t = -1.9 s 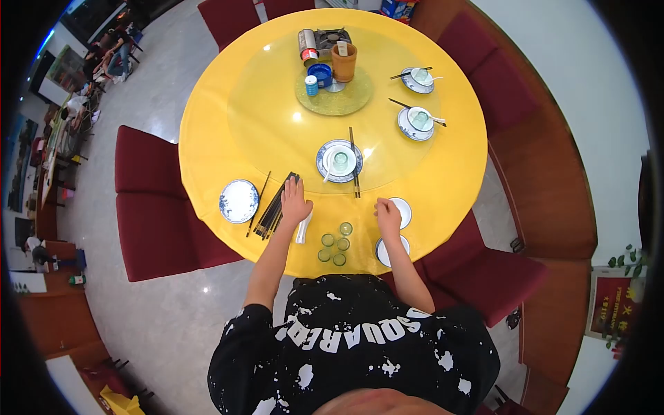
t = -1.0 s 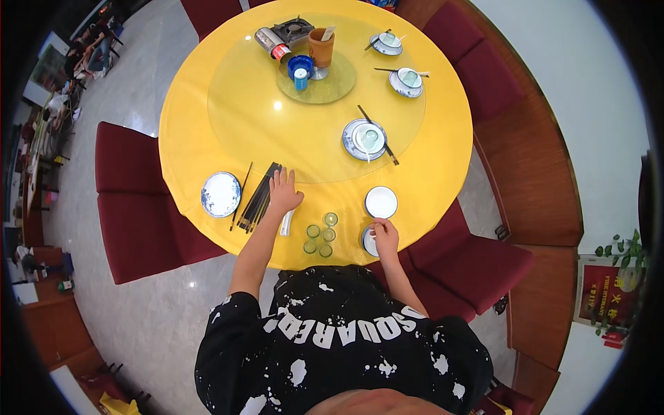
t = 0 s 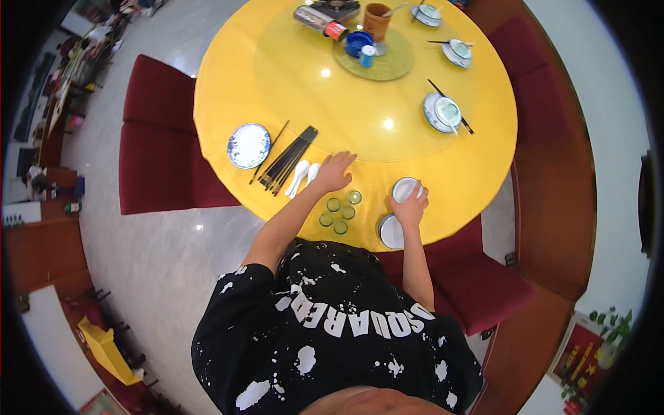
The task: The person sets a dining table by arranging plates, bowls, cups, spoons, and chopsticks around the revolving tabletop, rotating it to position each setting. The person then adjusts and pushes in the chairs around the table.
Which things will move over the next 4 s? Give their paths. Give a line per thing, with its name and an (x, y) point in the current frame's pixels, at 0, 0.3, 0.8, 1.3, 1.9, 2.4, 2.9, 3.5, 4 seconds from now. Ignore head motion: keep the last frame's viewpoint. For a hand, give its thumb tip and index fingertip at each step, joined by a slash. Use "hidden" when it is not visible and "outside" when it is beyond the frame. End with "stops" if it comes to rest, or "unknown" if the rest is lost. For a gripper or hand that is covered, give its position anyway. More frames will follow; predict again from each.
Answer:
glass revolving tabletop: (353, 78) (367, 76) stops
small white bowl: (407, 191) (405, 190) (253, 145) (232, 139) (246, 144) (294, 134) (373, 123) (375, 116) (370, 115)
blue-patterned plate: (249, 145) (249, 145) (250, 146) (245, 144) (248, 143) (289, 138) (363, 126) (370, 120) (365, 120)
left hand: (348, 177)/(351, 153) (269, 147)/(241, 130) (234, 147)/(228, 145) (224, 144)/(231, 143) (232, 142)/(239, 143) (270, 134)/(276, 134) (356, 111)/(347, 113) (362, 107)/(349, 103) (288, 172)/(283, 165)
right hand: (391, 199)/(420, 180) (391, 200)/(421, 178) (259, 163)/(265, 127) (236, 142)/(253, 118) (253, 132)/(269, 130) (305, 121)/(311, 124) (390, 119)/(384, 125) (380, 115)/(397, 117) (350, 155)/(358, 151)

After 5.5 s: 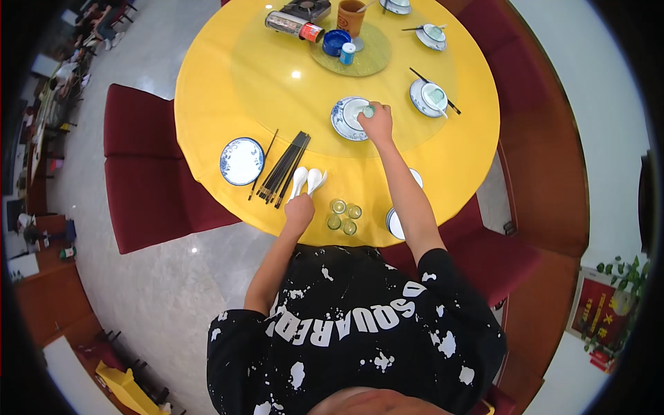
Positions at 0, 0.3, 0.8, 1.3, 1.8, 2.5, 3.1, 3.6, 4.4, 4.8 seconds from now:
white ceramic spoon: (313, 182) (315, 180) (391, 138) (371, 120) (375, 124) stops
pair of black chopsticks: hidden hidden hidden hidden hidden (283, 170) (270, 201) (288, 171) (377, 123) (370, 123)
left hand: (308, 199)/(306, 204) (314, 199)/(314, 204) (373, 164)/(372, 156) (318, 187)/(309, 179) (298, 202)/(291, 204) (286, 194)/(278, 194) (275, 221)/(273, 225) (303, 206)/(306, 203) (291, 228)/(293, 224) (296, 238)/(298, 235)
right hand: (361, 114)/(372, 103) (356, 116)/(365, 105) (377, 151)/(373, 162) (373, 124)/(377, 133) (376, 130)/(381, 134) (371, 199)/(371, 194) (310, 222)/(311, 218) (307, 214)/(302, 221) (389, 145)/(384, 150) (383, 148)/(379, 153)

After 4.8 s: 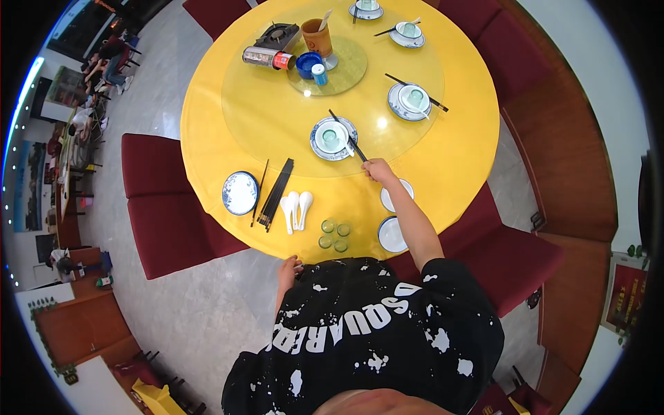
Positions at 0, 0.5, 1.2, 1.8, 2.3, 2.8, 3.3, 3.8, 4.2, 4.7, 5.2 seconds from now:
pair of black chopsticks: (350, 139) (344, 134) (410, 85) stops
small white bowl: (397, 195) (397, 195) (397, 195) (397, 195) (397, 195) (397, 195) (397, 195) (390, 192) (248, 193) (232, 198) (235, 199)
left hand: (292, 258)/(295, 255) (292, 256)/(294, 254) (288, 263)/(291, 260) (293, 257)/(296, 255) (298, 254)/(300, 251) (299, 251)/(301, 249) (297, 250)/(300, 252) (231, 214)/(226, 214) (227, 209)/(222, 203) stops
right hand: (365, 163)/(363, 168) (362, 158)/(362, 160) (373, 172)/(381, 159) (393, 164)/(398, 157) (398, 178)/(412, 167) (358, 182)/(367, 160) (375, 175)/(384, 153) (376, 203)/(398, 175) (249, 207)/(246, 173) (230, 203)/(232, 177) (236, 181)/(248, 176)

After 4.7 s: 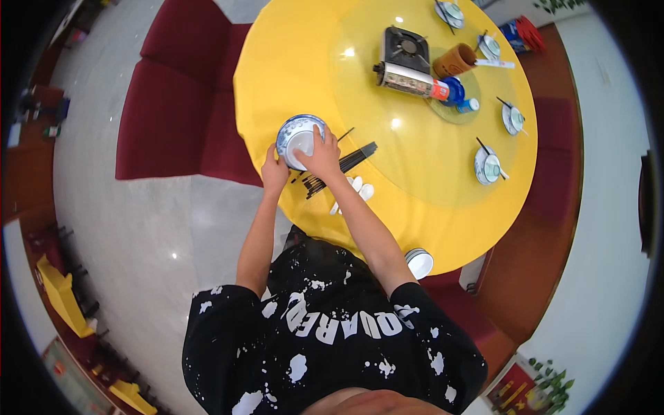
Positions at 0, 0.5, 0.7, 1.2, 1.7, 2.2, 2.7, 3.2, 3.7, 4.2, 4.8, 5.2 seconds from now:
small white bowl: (303, 148) (311, 155) (340, 153) (427, 170) (437, 174) stops
blue-patterned plate: (302, 140) (311, 143) (345, 146) (426, 170) (433, 172) stops
pair of black chopsticks: hidden hidden hidden hidden hidden (343, 162) (345, 155) (348, 170) (342, 178) (395, 205) (448, 189) (454, 187)
white ceramic spoon: (352, 200) (352, 200) (352, 200) (352, 200) (352, 200) (352, 200) (352, 200) (352, 200) (352, 200) (352, 200) (356, 199) (369, 217)
left hand: (282, 156)/(277, 146) (289, 158)/(283, 146) (314, 157)/(313, 141) (405, 164)/(408, 152) (419, 169)/(414, 157) (333, 202)/(329, 189) (318, 187)/(313, 180) (320, 198)/(311, 193) (323, 209)/(314, 208) (361, 246)/(359, 244) (352, 223)/(340, 220) (364, 228)/(360, 231)
right hand: (298, 153)/(318, 126) (330, 139)/(336, 137) (364, 151)/(369, 144) (437, 181)/(439, 176) (446, 184)/(449, 180) (383, 205)/(385, 199) (356, 215)/(383, 204) (361, 220)/(380, 210) (345, 228)/(346, 220) (379, 228)/(371, 228) (437, 200)/(431, 200) (450, 204)/(453, 201)

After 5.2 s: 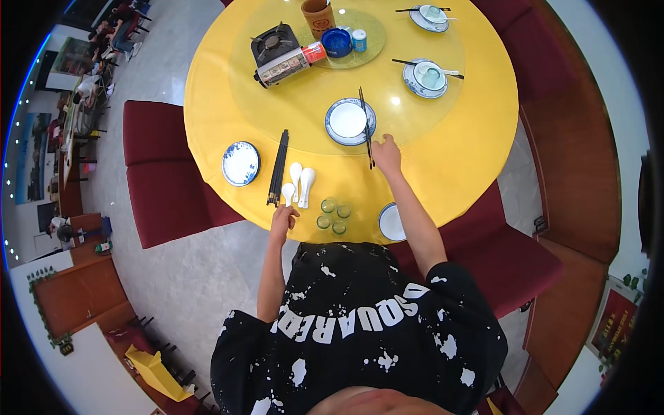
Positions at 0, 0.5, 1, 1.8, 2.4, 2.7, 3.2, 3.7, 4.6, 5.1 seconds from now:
white ceramic spoon: (288, 194) (349, 141) (354, 129) (361, 134) (415, 107) stops
small green glass cup: (328, 205) (328, 205) (328, 205) (340, 120) (400, 100) stops
left hand: (292, 206)/(293, 210) (345, 182)/(347, 177) (329, 215)/(323, 198) (345, 125)/(336, 111) (319, 151)/(310, 137) (279, 202)/(271, 196) (266, 194)/(262, 185) (298, 160)/(284, 138) (319, 177)/(316, 153) (334, 182)/(333, 161)
right hand: (377, 141)/(385, 137) (345, 160)/(344, 167) (352, 137)/(358, 140) (363, 145)/(366, 149) (357, 165)/(362, 159) (339, 204)/(342, 194) (390, 223)/(413, 212) (380, 221)/(416, 219) (373, 219)/(410, 217) (369, 218)/(408, 215)

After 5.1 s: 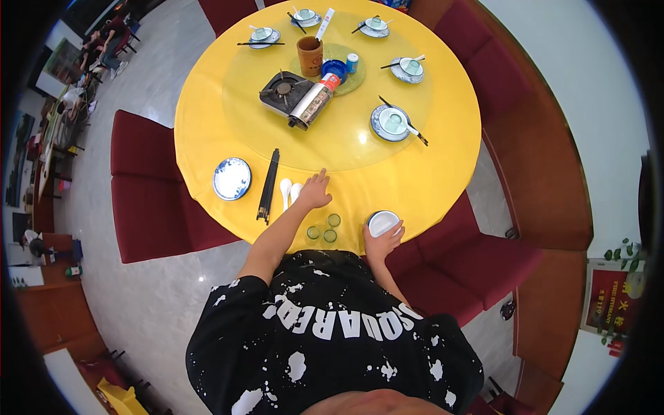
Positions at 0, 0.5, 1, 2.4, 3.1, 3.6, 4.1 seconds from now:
blue-patterned plate: (231, 178) (231, 178) (231, 178) (272, 171) (345, 149) (341, 143) (341, 143)
left hand: (328, 195)/(326, 176) (265, 201)/(261, 191) (208, 185)/(200, 180) (248, 177)/(251, 164) (228, 202)/(228, 199) (264, 208)/(257, 201) (266, 214)/(257, 203)
right hand: (366, 227)/(403, 221) (362, 226)/(401, 220) (281, 194)/(290, 182) (289, 179)/(290, 173) (359, 162)/(361, 159) (354, 168)/(366, 165) (360, 227)/(382, 205)

